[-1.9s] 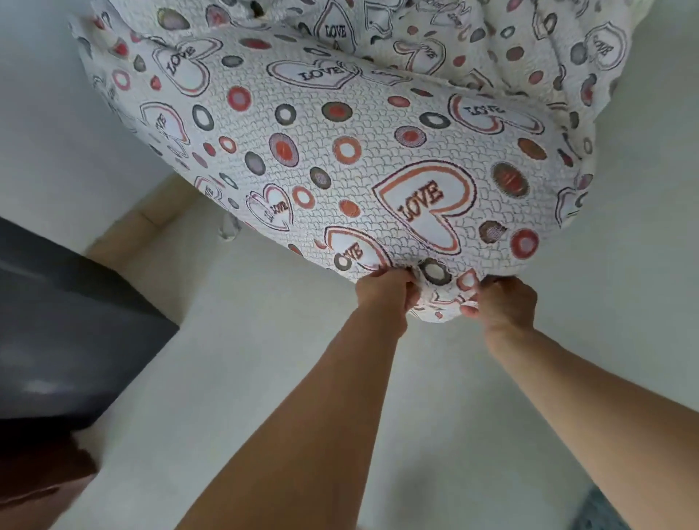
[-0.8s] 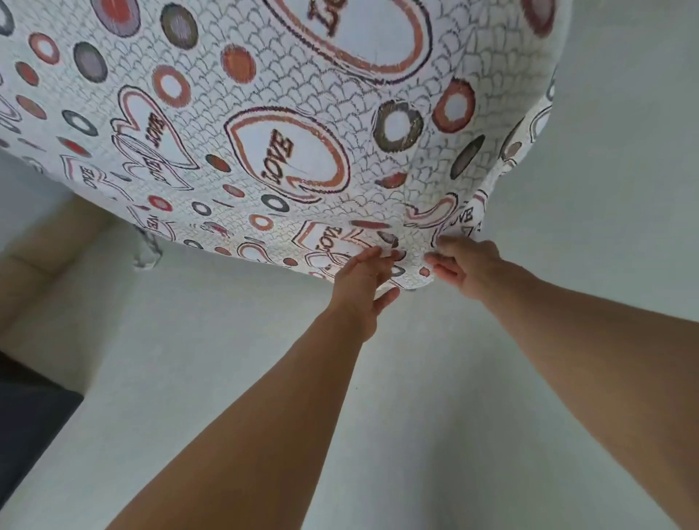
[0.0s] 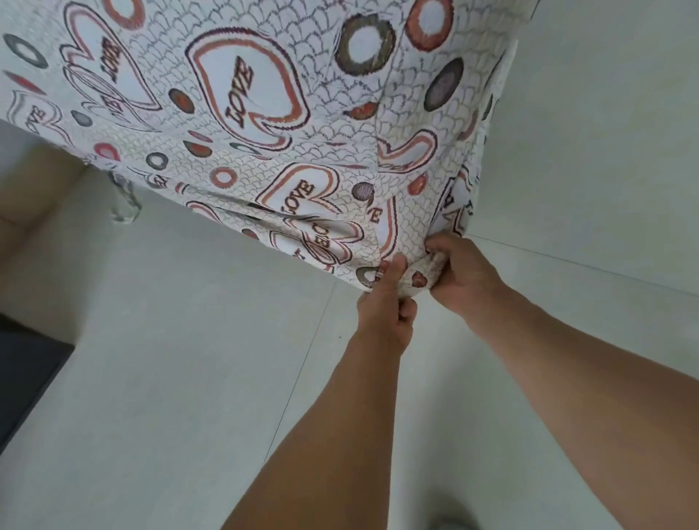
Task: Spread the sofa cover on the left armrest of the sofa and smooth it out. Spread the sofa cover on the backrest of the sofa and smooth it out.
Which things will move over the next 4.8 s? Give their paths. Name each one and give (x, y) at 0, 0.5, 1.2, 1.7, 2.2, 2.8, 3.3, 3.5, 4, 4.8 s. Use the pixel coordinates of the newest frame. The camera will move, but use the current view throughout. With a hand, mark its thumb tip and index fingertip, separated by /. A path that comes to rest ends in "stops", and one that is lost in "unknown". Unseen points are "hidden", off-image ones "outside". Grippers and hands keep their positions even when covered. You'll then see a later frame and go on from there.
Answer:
white sofa cover with LOVE hearts and dots: (300, 126) (300, 136) (268, 67) (268, 67) (268, 67) (234, 43) (197, 45) (188, 54) (192, 71) (221, 83)
left hand: (409, 261)/(401, 268) (408, 281)/(394, 296) (283, 240)/(286, 245) (51, 132)/(54, 129) outside outside outside outside outside outside
right hand: (419, 252)/(413, 238) (448, 247)/(455, 249) (337, 236)/(335, 231) (146, 120)/(165, 142) (35, 71)/(39, 93) outside outside outside outside outside

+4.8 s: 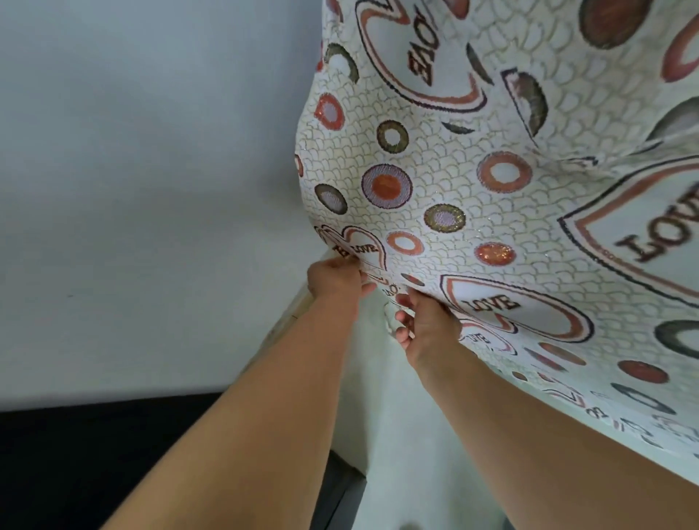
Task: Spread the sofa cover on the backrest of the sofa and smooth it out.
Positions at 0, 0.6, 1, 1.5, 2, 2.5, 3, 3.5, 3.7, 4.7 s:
white sofa cover with LOVE hearts and dots: (519, 197) (589, 168) (663, 102) (673, 98) (667, 70) (594, 53) (572, 60) (587, 95) (598, 115) (523, 106)
left hand: (353, 262)/(352, 258) (391, 230)/(393, 236) outside outside outside outside outside outside outside outside
right hand: (402, 294)/(404, 297) (450, 265)/(424, 278) outside outside outside outside outside outside outside outside

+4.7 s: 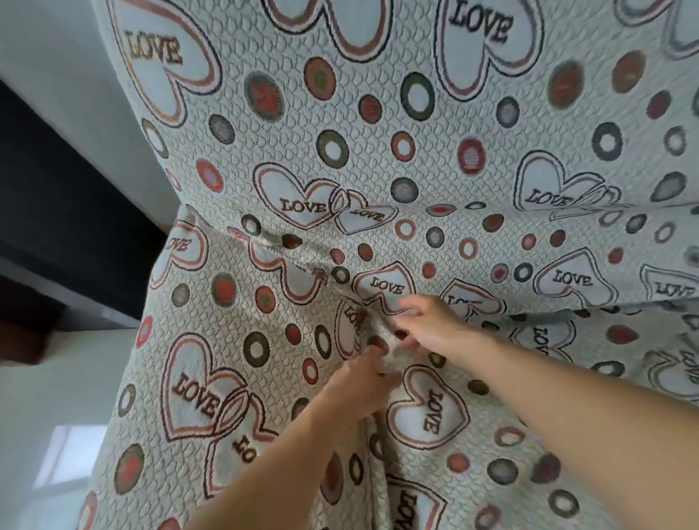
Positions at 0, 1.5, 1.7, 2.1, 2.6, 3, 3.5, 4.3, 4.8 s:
white sofa cover with LOVE hearts and dots: (415, 251) (476, 93) (490, 81) (492, 45) outside outside outside outside (570, 7)
left hand: (399, 370)/(383, 352) outside outside outside outside outside outside outside outside
right hand: (397, 316)/(398, 301) outside outside outside outside outside outside outside outside

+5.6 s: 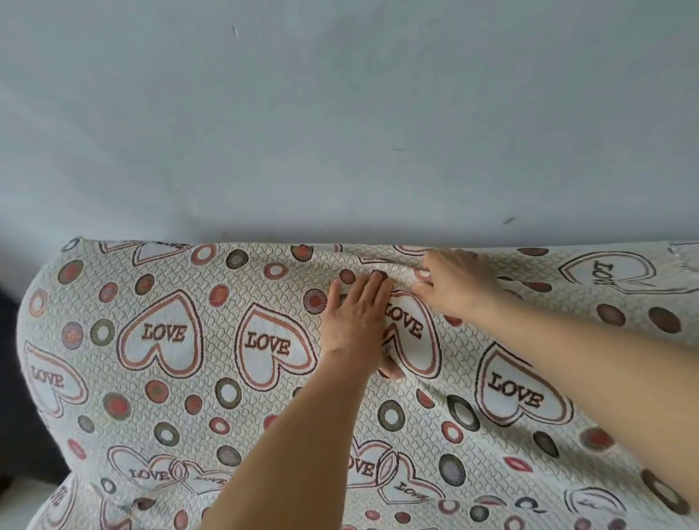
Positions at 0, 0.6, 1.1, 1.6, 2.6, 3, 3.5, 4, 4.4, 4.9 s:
white sofa cover with LOVE hearts and dots: (382, 393) (377, 389) (406, 402) (515, 435) (561, 430) (609, 423) (511, 375) (506, 368) (515, 372) (496, 375)
left hand: (405, 371)/(388, 267) (417, 370)/(390, 268) (421, 349)/(392, 267) (563, 404)/(528, 296) (621, 405)/(600, 285) (632, 390)/(626, 279) (626, 393)/(627, 277) (626, 389)/(626, 272) (628, 390)/(622, 272) (621, 389)/(618, 272)
right hand: (409, 279)/(428, 270) (488, 263)/(488, 247) (485, 398)/(481, 295) (557, 339)/(530, 282) (629, 245)/(632, 244) (639, 248)/(666, 264) (633, 215)/(628, 219) (602, 228)/(613, 238) (563, 245)/(567, 252) (569, 236)/(561, 240)

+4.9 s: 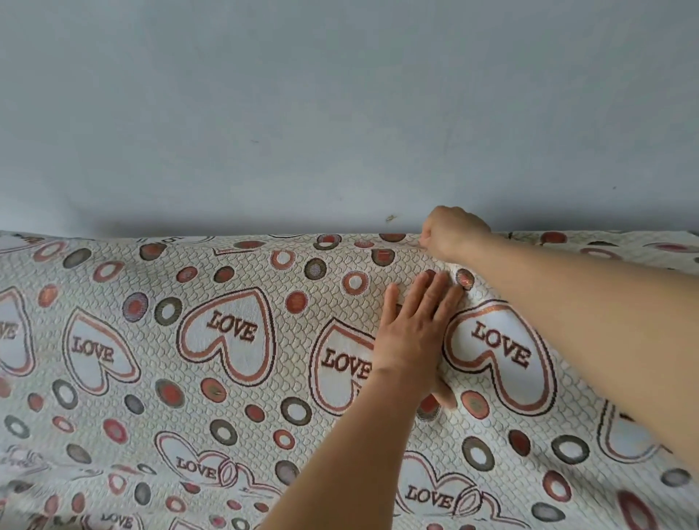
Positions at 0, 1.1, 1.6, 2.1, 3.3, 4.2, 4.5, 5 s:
white sofa cover with LOVE hearts and dots: (339, 377) (516, 425) (563, 455) (601, 477) outside (567, 410) (682, 439) outside
left hand: (453, 396)/(456, 277) (515, 428)/(496, 300) (560, 386)/(559, 297) (582, 403)/(591, 314) outside outside outside outside
right hand: (437, 237)/(432, 241) (553, 358)/(507, 300) (654, 382)/(669, 320) (694, 307)/outside outside outside outside outside

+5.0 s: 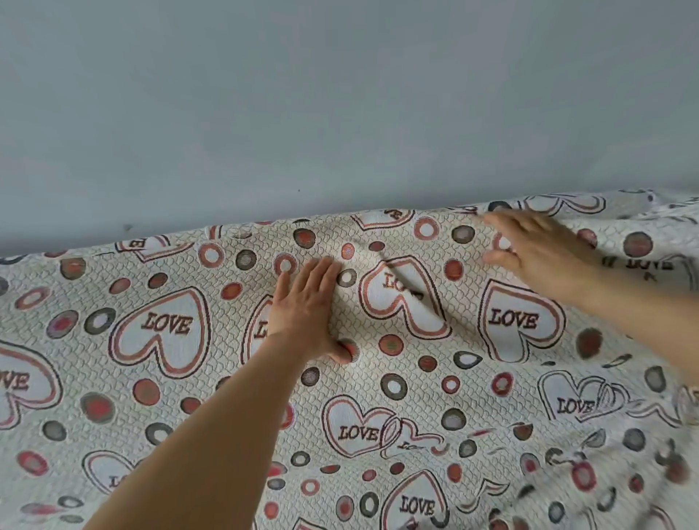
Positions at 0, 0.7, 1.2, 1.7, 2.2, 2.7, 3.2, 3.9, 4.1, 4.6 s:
white sofa cover with LOVE hearts and dots: (360, 377) (394, 374) (423, 361) (497, 348) (522, 344) (533, 342) (514, 319) (637, 314) (631, 317) (636, 311)
left hand: (355, 357)/(335, 254) (440, 338)/(375, 242) (479, 328)/(422, 228) (538, 323)/(493, 223) (549, 327)/(492, 222) (605, 310)/(551, 211) (659, 286)/(610, 190) (680, 231)/(597, 190) (676, 233)/(595, 190) (673, 232)/(600, 187)
right hand: (482, 252)/(485, 214) (463, 236)/(477, 231) (477, 214)/(490, 204) (496, 206)/(492, 201) (612, 226)/(628, 200) (601, 212)/(609, 200) (597, 208)/(592, 195) (646, 213)/(617, 197) stops

